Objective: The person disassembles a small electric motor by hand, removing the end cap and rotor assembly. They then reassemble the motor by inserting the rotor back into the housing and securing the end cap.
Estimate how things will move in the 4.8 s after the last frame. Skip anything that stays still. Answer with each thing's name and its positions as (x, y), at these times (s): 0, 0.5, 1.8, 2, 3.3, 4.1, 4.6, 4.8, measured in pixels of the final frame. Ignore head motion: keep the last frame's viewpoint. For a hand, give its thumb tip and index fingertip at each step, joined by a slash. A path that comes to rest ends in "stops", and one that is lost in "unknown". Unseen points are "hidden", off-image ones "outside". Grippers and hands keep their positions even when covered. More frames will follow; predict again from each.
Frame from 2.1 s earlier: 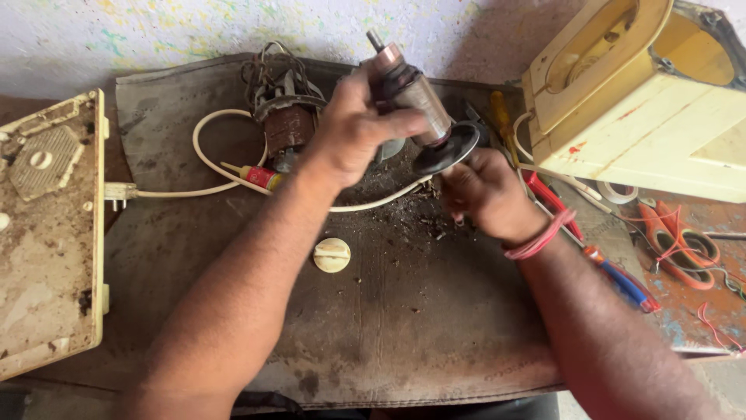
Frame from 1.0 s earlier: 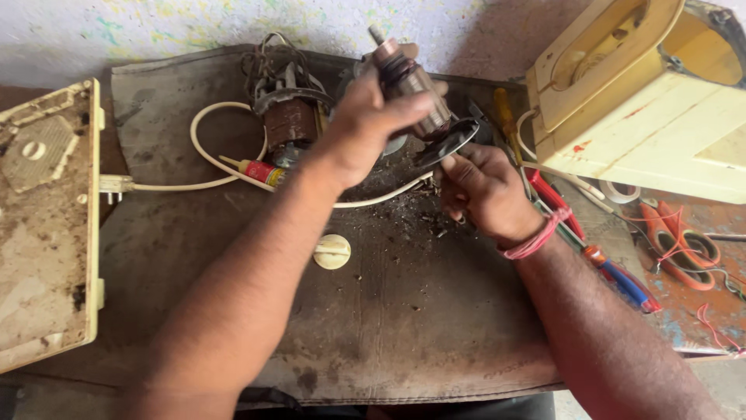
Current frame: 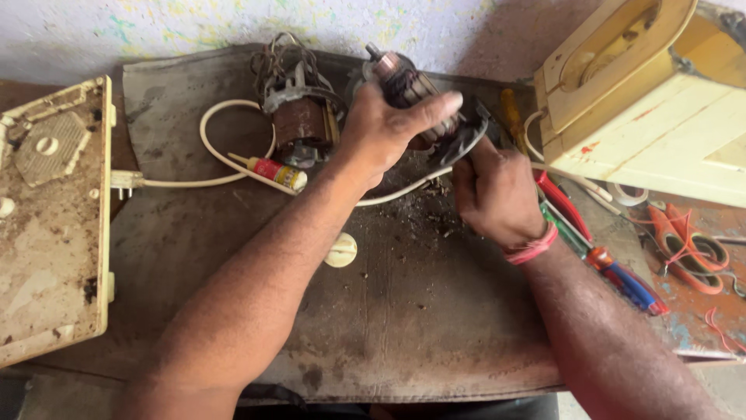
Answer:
motor rotor with black fan: (420, 103) (382, 90) (412, 97) (414, 92) (403, 92) (410, 85) (415, 80) (404, 88)
small piece of sandpaper: hidden (476, 145) hidden hidden hidden hidden (464, 176) (470, 166)
left hand: (449, 108)/(429, 104) (389, 66)/(367, 68) (430, 83)/(407, 89) (420, 85)/(407, 74) (370, 99)/(395, 46) (420, 108)/(417, 70) (393, 105)/(417, 46) (429, 88)/(417, 96)
right hand: (461, 160)/(462, 156) (487, 133)/(476, 143) (457, 155)/(463, 168) (458, 153)/(463, 178) (454, 161)/(450, 194) (450, 166)/(452, 194) (468, 152)/(465, 187) (451, 155)/(467, 177)

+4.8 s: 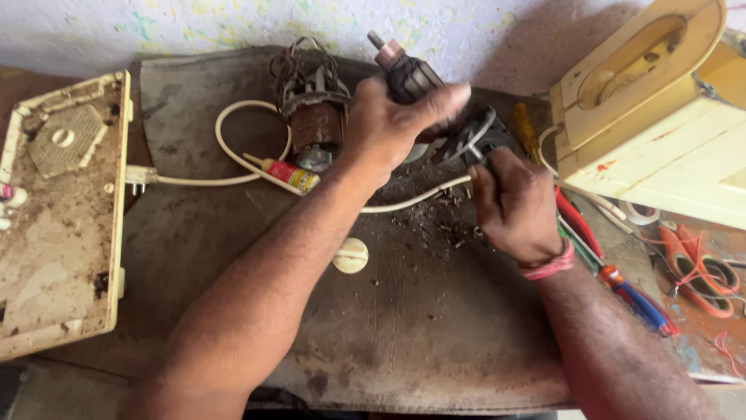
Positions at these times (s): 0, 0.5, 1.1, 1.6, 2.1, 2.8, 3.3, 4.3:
motor rotor with black fan: (429, 98) (390, 93) (416, 102) (414, 102) (419, 103) (418, 103) (419, 103) (413, 102)
small piece of sandpaper: (491, 177) (505, 154) (482, 173) (485, 173) (467, 189) (475, 185) (471, 188) (465, 182)
left hand: (456, 99)/(441, 106) (409, 66)/(400, 80) (448, 98)/(433, 111) (443, 94)/(432, 102) (450, 96)/(433, 111) (447, 97)/(431, 111) (452, 99)/(433, 113) (440, 89)/(425, 101)
right hand: (473, 166)/(486, 188) (521, 138)/(502, 137) (490, 155)/(471, 163) (490, 154)/(475, 155) (480, 176)/(455, 187) (510, 163)/(472, 176) (489, 176)/(465, 171) (487, 168)/(459, 166)

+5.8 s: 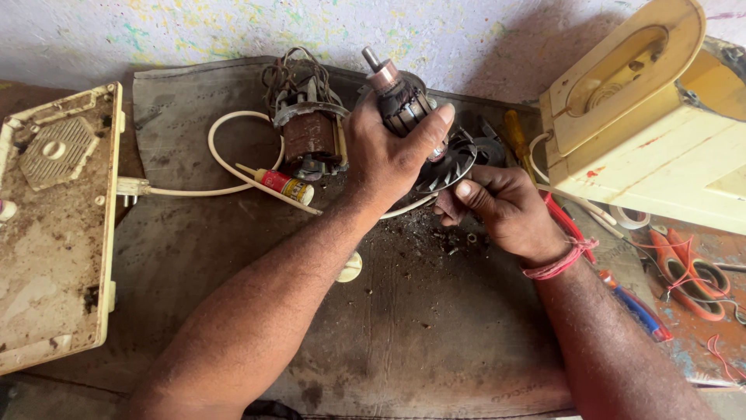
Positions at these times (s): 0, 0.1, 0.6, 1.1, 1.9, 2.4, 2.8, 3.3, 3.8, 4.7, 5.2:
motor rotor with black fan: (413, 119) (411, 119) (414, 116) (445, 111) (429, 106) (426, 107) (438, 107) (448, 103) (435, 106) (423, 112) (429, 112)
left hand: (445, 114)/(418, 115) (443, 112)/(419, 115) (443, 102)/(425, 113) (463, 136)/(452, 98) (461, 118)/(430, 87) (459, 114)/(437, 111) (451, 140)/(459, 103) (439, 134)/(450, 96) (438, 128)/(443, 52) (455, 122)/(427, 119) (470, 125)/(441, 97)
right hand: (459, 185)/(448, 202) (462, 183)/(448, 202) (454, 180)/(465, 192) (466, 188)/(466, 205) (462, 179)/(460, 198) (464, 178)/(464, 193) (467, 176)/(462, 195) (480, 168)/(475, 196) (474, 172)/(468, 198) (462, 181)/(465, 192) (463, 181)/(457, 184)

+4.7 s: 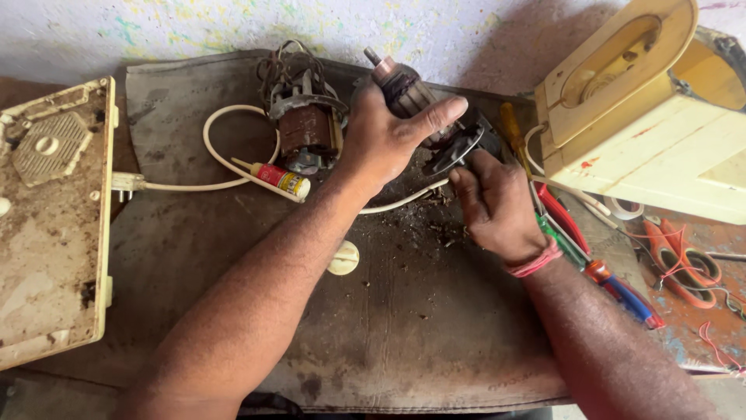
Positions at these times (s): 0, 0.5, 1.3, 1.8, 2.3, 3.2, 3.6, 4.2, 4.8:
motor rotor with black fan: (418, 107) (424, 106) (427, 111) (430, 118) (431, 115) (426, 114) (430, 115) (435, 117) (439, 115)
left hand: (450, 117)/(423, 114) (465, 119)/(436, 92) (447, 126)/(414, 47) (444, 134)/(425, 52) (430, 134)/(430, 47) (439, 131)/(420, 41) (448, 128)/(411, 52) (416, 137)/(425, 46) (437, 132)/(429, 45)
right hand: (457, 176)/(461, 186) (459, 175)/(452, 179) (459, 176)/(447, 180) (457, 177)/(449, 178) (460, 175)/(448, 177) (457, 173)/(453, 181) (460, 175)/(453, 182) (460, 173)/(453, 184) (462, 173)/(451, 178)

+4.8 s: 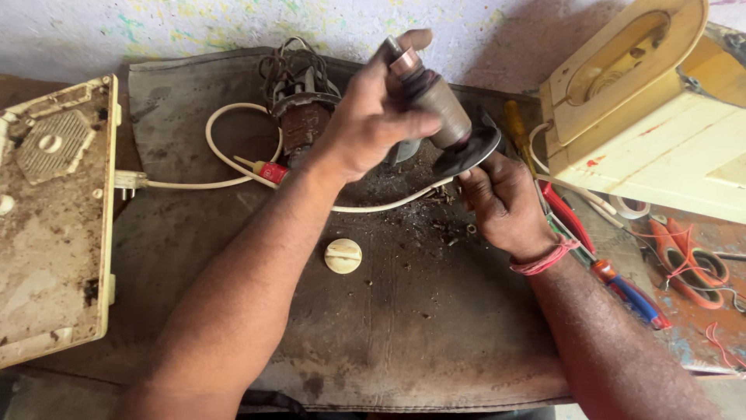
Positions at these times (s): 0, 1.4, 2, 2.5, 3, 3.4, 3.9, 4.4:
motor rotor with black fan: (438, 111) (394, 104) (406, 101) (416, 106) (405, 121) (390, 188) (373, 206) (374, 206)
small piece of sandpaper: hidden (459, 183) hidden hidden (481, 181) (478, 170) (476, 156) (468, 163)
left hand: (436, 128)/(429, 39) (409, 76)/(387, 82) (416, 78)/(407, 88) (424, 97)/(411, 89) (382, 133)/(394, 94) (381, 212)/(403, 163) (360, 224)/(372, 184) (385, 235)/(372, 198)
right hand: (462, 170)/(451, 175) (481, 150)/(454, 175) (465, 161)/(479, 173) (470, 164)/(480, 186) (488, 151)/(484, 186) (463, 165)/(468, 191) (471, 164)/(467, 144) (479, 157)/(463, 142)

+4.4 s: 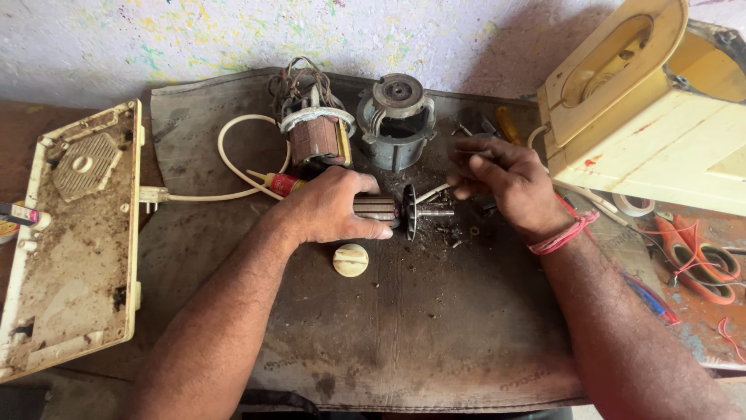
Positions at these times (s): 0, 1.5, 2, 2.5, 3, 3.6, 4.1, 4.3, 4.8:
motor rotor with black fan: (375, 210) (387, 194) (388, 191) (397, 186) (398, 193) (388, 189) stops
small piece of sandpaper: (464, 167) (470, 157) (462, 165) (450, 167) (447, 175) (443, 162) (440, 166) (438, 156) (434, 167)
left hand: (386, 237)/(374, 202) (397, 212)/(377, 165) (393, 208)/(384, 165) (429, 211)/(387, 150) (419, 208)/(401, 158) (418, 204)/(408, 167) stops
right hand: (473, 160)/(458, 147) (463, 169)/(472, 144) (460, 163)/(460, 155) (447, 169)/(446, 153) (436, 173)/(441, 165) (437, 158)/(440, 154) (433, 162)/(433, 154) (430, 155)/(430, 147) (433, 166)/(437, 161)

